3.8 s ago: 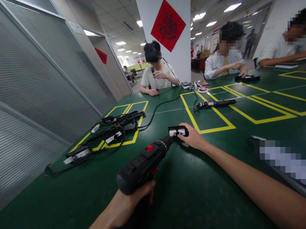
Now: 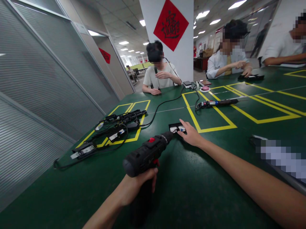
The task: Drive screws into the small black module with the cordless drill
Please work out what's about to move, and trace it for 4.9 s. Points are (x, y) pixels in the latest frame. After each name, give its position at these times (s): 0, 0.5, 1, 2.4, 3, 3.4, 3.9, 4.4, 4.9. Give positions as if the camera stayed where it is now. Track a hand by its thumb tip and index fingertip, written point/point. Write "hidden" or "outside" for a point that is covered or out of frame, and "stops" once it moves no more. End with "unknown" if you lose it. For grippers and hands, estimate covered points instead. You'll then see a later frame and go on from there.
left hand: (156, 168)/(159, 167) (159, 168)/(160, 167) (158, 169)/(160, 173) (156, 168)/(158, 165) (157, 168)/(160, 166) (157, 168)/(159, 159) (158, 168)/(159, 161) (157, 168)/(159, 167) (157, 168)/(159, 168)

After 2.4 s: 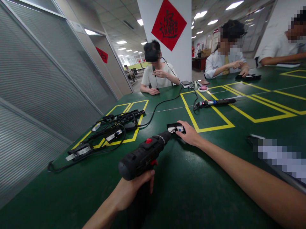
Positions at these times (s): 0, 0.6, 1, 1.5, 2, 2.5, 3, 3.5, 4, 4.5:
left hand: (154, 169)/(156, 166) (155, 169)/(158, 167) (155, 169)/(157, 160) (155, 169)/(157, 162) (155, 169)/(157, 168) (155, 169)/(157, 169) (155, 169)/(157, 164) (155, 169)/(158, 163) (155, 169)/(158, 173) (155, 168)/(158, 164)

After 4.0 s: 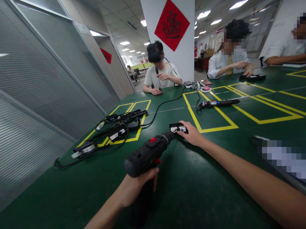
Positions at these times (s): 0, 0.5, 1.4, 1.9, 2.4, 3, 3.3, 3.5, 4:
left hand: (158, 167)/(160, 172) (158, 167)/(161, 163) (159, 167)/(161, 165) (159, 166)/(158, 180) (160, 166)/(161, 166) (160, 166)/(161, 157) (161, 166)/(161, 157) (160, 166)/(161, 158) (160, 166)/(161, 165)

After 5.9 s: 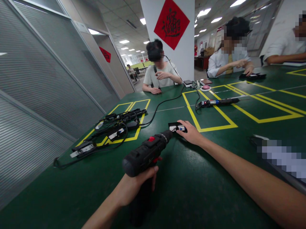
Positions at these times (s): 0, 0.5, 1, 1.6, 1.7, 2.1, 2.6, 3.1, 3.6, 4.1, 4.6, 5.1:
left hand: (158, 165)/(160, 158) (158, 165)/(160, 159) (157, 166)/(160, 160) (157, 165)/(160, 160) (157, 165)/(160, 161) (157, 165)/(161, 163) (158, 167)/(161, 163) (158, 166)/(161, 164) (159, 167)/(161, 165) stops

